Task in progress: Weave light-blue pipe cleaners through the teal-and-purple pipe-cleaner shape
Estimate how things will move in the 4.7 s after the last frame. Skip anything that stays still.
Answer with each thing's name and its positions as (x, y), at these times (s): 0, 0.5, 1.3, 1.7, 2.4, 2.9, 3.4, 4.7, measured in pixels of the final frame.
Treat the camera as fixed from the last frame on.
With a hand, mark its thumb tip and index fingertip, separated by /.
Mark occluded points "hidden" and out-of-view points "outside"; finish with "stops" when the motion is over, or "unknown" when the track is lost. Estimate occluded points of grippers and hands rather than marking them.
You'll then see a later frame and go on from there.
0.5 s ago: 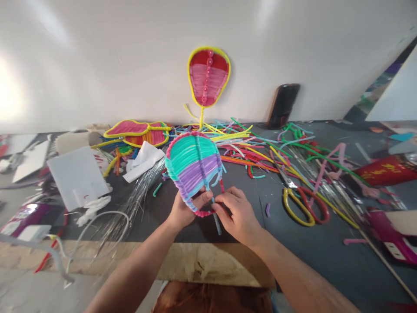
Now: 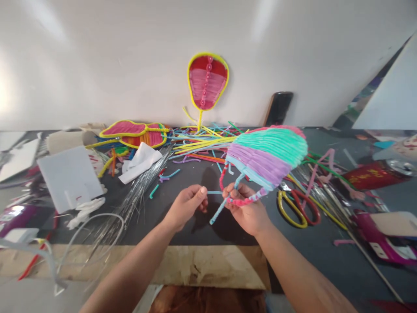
teal, purple and light-blue pipe-cleaner fan: (262, 163) (264, 167) (245, 174) (233, 164) (229, 162) (218, 171) (218, 172) (211, 177)
left hand: (207, 188)/(207, 203) (219, 207)/(221, 216) (222, 210)/(217, 209) (215, 200)/(212, 205) (219, 202)/(215, 204) (196, 181)/(195, 188) (195, 179)/(195, 186) (210, 192)/(209, 184)
right hand: (232, 192)/(228, 192) (227, 198)/(224, 194) (223, 197)/(224, 197) (227, 188)/(219, 195) (239, 180)/(238, 179) (234, 183)/(235, 183) (242, 179)/(235, 181) (223, 193)/(246, 166)

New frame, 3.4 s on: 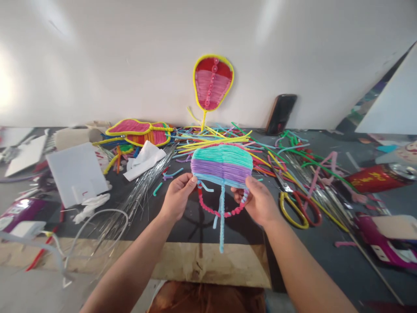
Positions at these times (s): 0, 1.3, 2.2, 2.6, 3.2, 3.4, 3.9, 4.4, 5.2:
teal, purple and light-blue pipe-cleaner fan: (222, 171) (216, 175) (215, 177) (216, 177) (216, 178) (216, 178) (213, 175) (218, 175) (219, 192)
left hand: (199, 177)/(199, 184) (213, 190)/(213, 183) (215, 192)/(215, 184) (215, 193)/(215, 186) (216, 194)/(217, 187) (216, 194)/(217, 189) (212, 188)/(211, 184) (194, 174)/(200, 177) (204, 232)/(204, 230)
right hand: (245, 178)/(238, 180) (226, 191)/(249, 166) (226, 193)/(247, 166) (225, 192)/(246, 165) (224, 193)/(246, 165) (224, 193)/(247, 166) (237, 183)/(243, 166) (236, 187)/(234, 183) (241, 190)/(228, 185)

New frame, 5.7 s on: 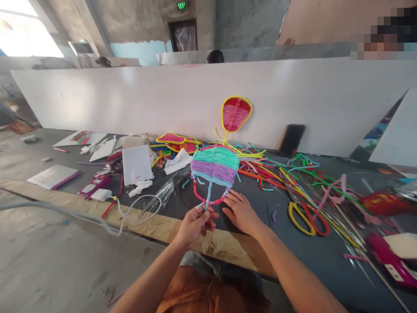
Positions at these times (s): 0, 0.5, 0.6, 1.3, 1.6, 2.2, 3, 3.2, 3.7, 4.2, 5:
teal, purple and light-blue pipe-cleaner fan: (214, 170) (215, 170) (215, 170) (231, 195) (231, 195) (240, 199) (244, 201) (244, 201) (247, 201) (255, 197) (257, 187)
left hand: (212, 210)/(212, 212) (213, 212)/(214, 215) (213, 212)/(215, 215) (195, 219)/(206, 208) (205, 235)/(210, 234) (216, 222)/(217, 226) (223, 229)/(224, 224) (226, 221)/(234, 220) (243, 228)/(251, 215) (238, 217)/(243, 209) (248, 204)/(247, 200)
right hand: (224, 209)/(220, 201) (247, 178)/(238, 179) (245, 179)/(241, 176) (248, 225)/(245, 222) (274, 238)/(271, 233) (246, 237)/(239, 230) (248, 232)/(242, 225) (247, 230)/(243, 233) (285, 228)/(278, 220) (262, 230)/(259, 222) (265, 205)/(262, 205)

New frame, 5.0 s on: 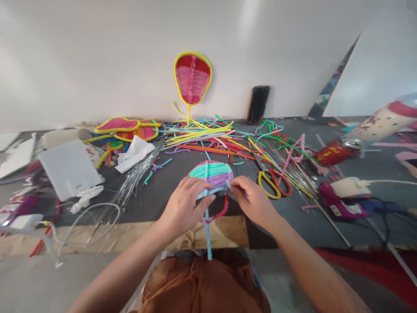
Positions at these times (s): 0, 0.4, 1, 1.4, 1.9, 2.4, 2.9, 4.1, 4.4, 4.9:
teal, purple and light-blue pipe-cleaner fan: (211, 182) (204, 165) (206, 196) (215, 189) (225, 197) (220, 193) (211, 187) (222, 185) (222, 186) (201, 154)
left hand: (212, 195)/(212, 190) (210, 183)/(213, 176) (200, 172)/(207, 170) (192, 181)/(207, 162) (204, 185)/(201, 186) (206, 174)/(201, 179) (203, 173)/(202, 177) (208, 184)/(206, 186) (208, 183)/(208, 181) (193, 165)/(190, 161)
right hand: (232, 188)/(229, 189) (209, 162)/(208, 166) (212, 165)/(206, 167) (215, 167)/(210, 171) (213, 171)/(207, 174) (211, 171)/(206, 174) (208, 171)/(203, 174) (210, 175)/(207, 172) (209, 175)/(206, 173) (196, 182)/(202, 175)

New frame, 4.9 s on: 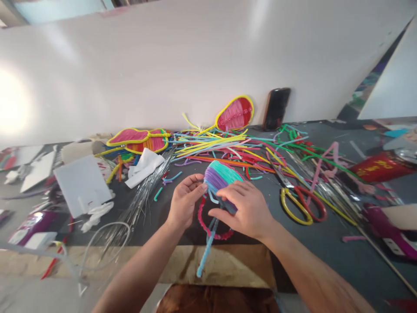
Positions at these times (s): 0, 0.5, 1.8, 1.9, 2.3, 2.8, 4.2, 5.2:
teal, purple and light-blue pipe-cleaner fan: (222, 184) (231, 187) (214, 163) (215, 162) (218, 165) (216, 165) (219, 166) (211, 165)
left hand: (208, 185)/(203, 178) (217, 190)/(218, 183) (194, 176)/(195, 177) (194, 176)/(194, 177) (201, 179)/(199, 173) (195, 176)/(196, 170) (201, 184)/(203, 185) (197, 174)/(199, 176)
right hand: (213, 208)/(218, 197) (222, 195)/(219, 199) (251, 166)/(250, 160) (244, 167)/(240, 165) (232, 176)/(232, 176) (236, 173)/(231, 174) (236, 171)/(235, 173) (237, 170)/(232, 171)

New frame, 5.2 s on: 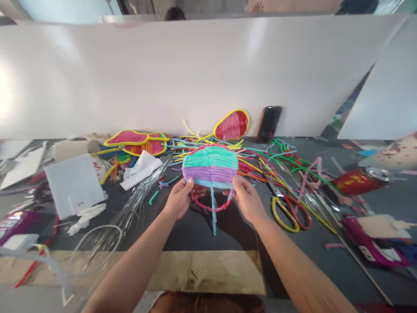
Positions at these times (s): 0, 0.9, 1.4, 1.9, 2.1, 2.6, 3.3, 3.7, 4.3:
teal, purple and light-blue pipe-cleaner fan: (210, 171) (210, 183) (209, 185) (207, 185) (207, 185) (204, 185) stops
yellow-rimmed red and pink pipe-cleaner fan: (232, 125) (231, 126) (208, 103) (183, 102) (179, 103) (182, 90) (185, 96) (185, 96) hidden
right hand: (235, 177)/(229, 178) (241, 125)/(241, 127) (226, 95)/(226, 98) (195, 92)/(196, 88) (196, 101)/(199, 98) (184, 109)/(185, 112) (186, 113)/(187, 115) (187, 115)/(186, 116) unknown

